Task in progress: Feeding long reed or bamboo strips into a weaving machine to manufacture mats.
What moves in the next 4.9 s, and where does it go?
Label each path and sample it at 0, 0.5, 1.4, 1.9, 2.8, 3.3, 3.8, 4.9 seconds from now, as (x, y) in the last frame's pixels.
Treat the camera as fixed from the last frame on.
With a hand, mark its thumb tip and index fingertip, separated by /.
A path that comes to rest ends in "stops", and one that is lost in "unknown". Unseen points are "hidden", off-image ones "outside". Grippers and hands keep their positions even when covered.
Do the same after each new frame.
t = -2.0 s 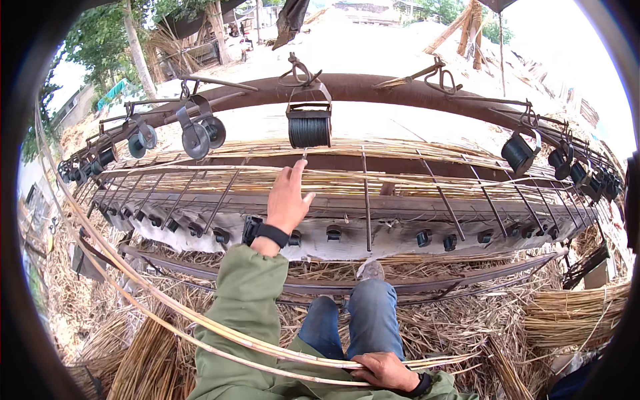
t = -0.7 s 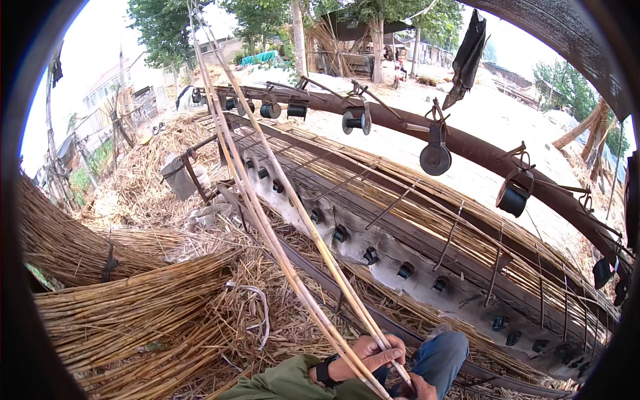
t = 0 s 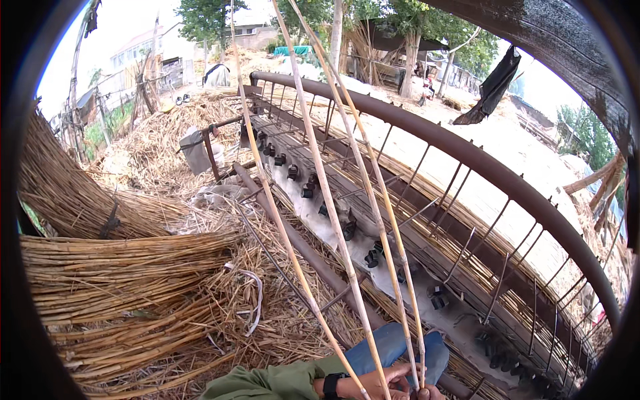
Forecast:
first pair of long reeds: (392, 245) (396, 251) (422, 383) (456, 321) (418, 313) (451, 221) (443, 221) (443, 221)
second pair of long reeds: (330, 230) outside outside outside outside outside (272, 287) (324, 284)
left hand: (410, 398)/(426, 371) (415, 377)/(420, 349) (299, 234)/(308, 241) (329, 230)/(335, 238) (331, 225)/(338, 227) (394, 332)/(399, 332) outside (346, 308)/(353, 334)
right hand: (425, 390)/(418, 395) (453, 340)/(458, 329) outside (515, 364)/(522, 359) (522, 355)/(527, 347) (526, 304)/(533, 294) outside (406, 397)/(414, 378)

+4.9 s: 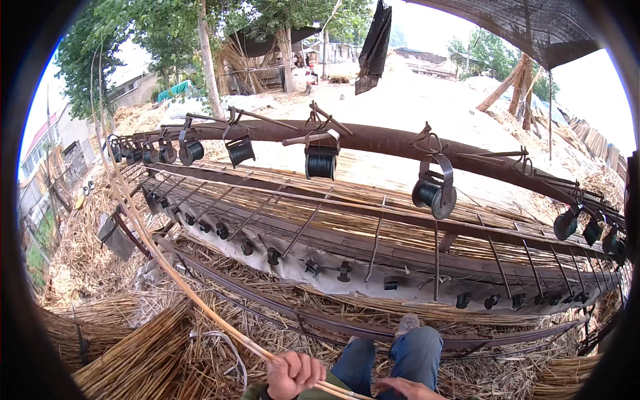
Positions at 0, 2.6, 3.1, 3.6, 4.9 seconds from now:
second pair of long reeds: (240, 338) (448, 378) (528, 323) (503, 308) (384, 342)
right hand: outside/(387, 380) (450, 380)/(455, 374) (550, 320)/(557, 311) (508, 318)/(515, 304) (512, 315)/(515, 307)

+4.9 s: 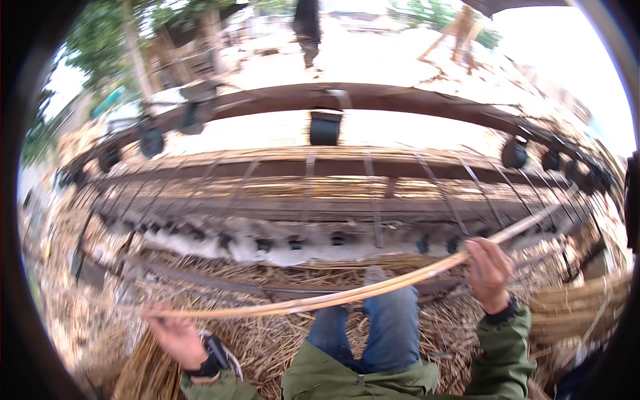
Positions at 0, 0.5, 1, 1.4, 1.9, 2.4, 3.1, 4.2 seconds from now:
second pair of long reeds: (325, 301) (247, 176) (257, 167) (289, 169) (289, 169) hidden hidden hidden
left hand: (147, 312)/(151, 301) (214, 179)/(214, 179) (253, 171)/(249, 172) (264, 185)/(254, 167) (321, 272)/(314, 254) (350, 326)/(355, 323) (360, 332)/(364, 333) (234, 332)/(234, 329)
right hand: (471, 252)/(471, 243) (434, 186)/(431, 168) (430, 237)/(427, 222) (373, 308)/(371, 298) (376, 309)/(382, 294) (373, 299)/(376, 284) (376, 307)/(382, 288) (371, 272)/(366, 283)

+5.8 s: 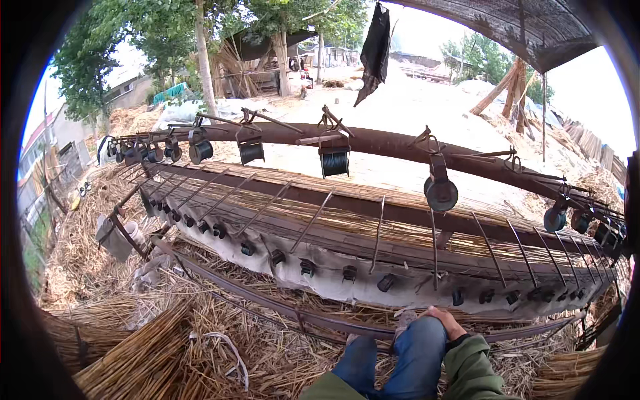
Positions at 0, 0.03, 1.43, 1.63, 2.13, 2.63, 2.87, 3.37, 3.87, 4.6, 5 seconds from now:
single long reed with dry leaf: hidden hidden hidden hidden (436, 230) (463, 339) (472, 349) (394, 312) (413, 341) (394, 330) (376, 322)
left hand: (193, 377)/(190, 375) (192, 377)/(190, 376) (140, 386)/(135, 387) (129, 381)/(130, 379) (288, 344)/(284, 341) (334, 368)/(334, 359) (359, 363)/(357, 355) (357, 348)/(358, 340) (299, 318)/(305, 315) (307, 311)/(310, 310) (243, 284)/(246, 284)
right hand: (431, 307)/(419, 318) (432, 307)/(420, 318) (437, 309)/(424, 319) (433, 309)/(422, 319) (394, 339)/(393, 297) (564, 284)/(553, 292) (579, 303)/(573, 306) (549, 309)/(542, 315) (539, 333)/(533, 333) (482, 326)/(475, 328) (522, 327)/(515, 325)

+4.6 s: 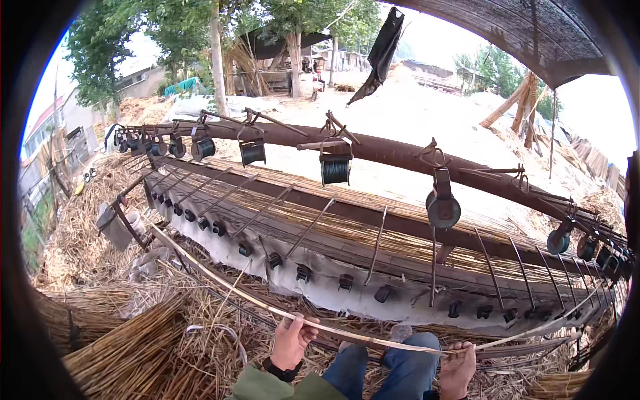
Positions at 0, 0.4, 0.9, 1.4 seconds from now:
single long reed with dry leaf: (385, 343) (367, 334) (343, 298) (346, 296)
left hand: (298, 317)/(302, 317) (236, 285)/(239, 285) (270, 253)/(274, 252) (256, 241)/(259, 244)
right hand: (475, 345)/(467, 346) (516, 348)/(509, 346) (455, 334)/(443, 333) (462, 336)/(450, 334)

